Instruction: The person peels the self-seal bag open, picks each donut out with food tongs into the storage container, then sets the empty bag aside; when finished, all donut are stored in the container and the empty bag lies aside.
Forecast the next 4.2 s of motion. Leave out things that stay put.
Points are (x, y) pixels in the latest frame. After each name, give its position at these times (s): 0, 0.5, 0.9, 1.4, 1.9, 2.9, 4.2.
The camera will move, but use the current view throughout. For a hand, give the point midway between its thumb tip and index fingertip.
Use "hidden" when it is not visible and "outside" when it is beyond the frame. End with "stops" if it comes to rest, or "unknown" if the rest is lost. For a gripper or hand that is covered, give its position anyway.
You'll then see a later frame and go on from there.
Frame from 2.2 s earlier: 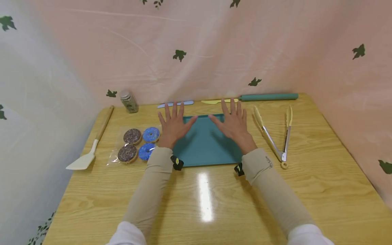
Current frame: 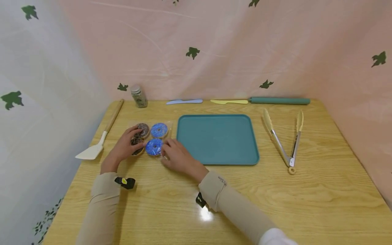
right hand: (163, 157) (161, 157) (166, 154) (163, 153) (164, 150) (165, 138) (168, 129)

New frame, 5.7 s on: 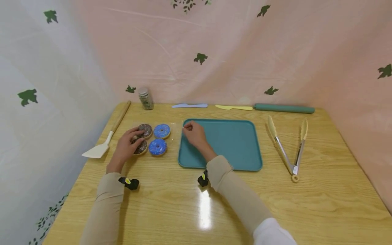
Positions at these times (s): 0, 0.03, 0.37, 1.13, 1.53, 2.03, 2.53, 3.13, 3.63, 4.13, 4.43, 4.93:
left hand: (144, 136) (143, 136) (141, 136) (139, 135) (134, 134) stops
right hand: (184, 128) (184, 128) (183, 128) (178, 134) (172, 145) (171, 146) (171, 147) (173, 141) (209, 131) (266, 125) (292, 134) (291, 150)

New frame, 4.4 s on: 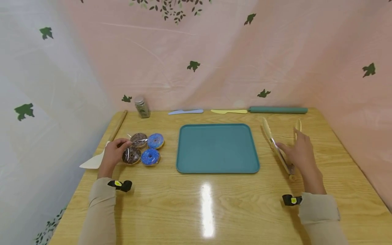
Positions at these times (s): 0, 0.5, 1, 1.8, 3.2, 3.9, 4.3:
yellow-tipped metal food tongs: (286, 148) (286, 148) (285, 141) (219, 141) (183, 146) (184, 146) (189, 147)
right hand: (286, 134) (287, 150) (287, 142) (224, 143) (187, 148) (189, 147) unknown

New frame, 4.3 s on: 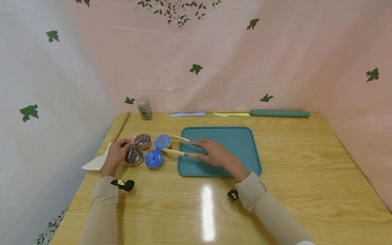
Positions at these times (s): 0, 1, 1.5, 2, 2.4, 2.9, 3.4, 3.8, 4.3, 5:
yellow-tipped metal food tongs: (190, 149) (202, 152) (221, 147) (230, 146) (230, 144) (209, 152) (193, 156) (188, 156) (189, 155) (209, 149)
light blue frosted donut: (162, 142) (172, 144) (191, 136) (204, 134) stops
dark blue frosted donut: (154, 159) (154, 159) (154, 159) (154, 159) (154, 159) (154, 159) (154, 159) (162, 159) (163, 158) (181, 147)

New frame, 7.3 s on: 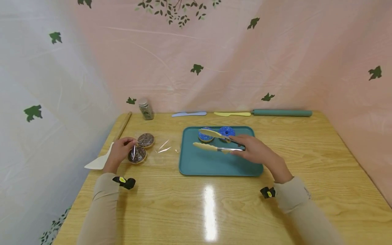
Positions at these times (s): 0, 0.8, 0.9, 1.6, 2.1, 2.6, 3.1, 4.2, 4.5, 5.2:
yellow-tipped metal food tongs: (223, 144) (189, 151) (186, 151) (173, 149) (169, 147) (169, 146) (172, 146) (195, 152) (200, 152) (229, 154)
chocolate sprinkled donut: (146, 140) (146, 140) (146, 140) (146, 140) (147, 140) (147, 140) (149, 139) (165, 146) (169, 147) (198, 146)
right hand: (230, 145) (196, 151) (193, 152) (179, 150) (174, 149) (175, 148) (178, 148) (201, 152) (208, 153) (237, 156)

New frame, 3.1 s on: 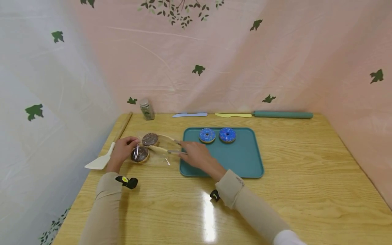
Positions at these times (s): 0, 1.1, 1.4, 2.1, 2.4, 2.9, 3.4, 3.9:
yellow-tipped metal food tongs: (173, 146) (196, 153) (202, 153) (231, 155) (235, 158) (238, 160) (232, 153) (204, 149)
chocolate sprinkled donut: (150, 140) (166, 146) (170, 148) (199, 147) (204, 150) (206, 152) stops
right hand: (179, 149) (202, 153) (209, 154) (238, 157) (243, 160) (245, 162) (239, 154) (211, 150)

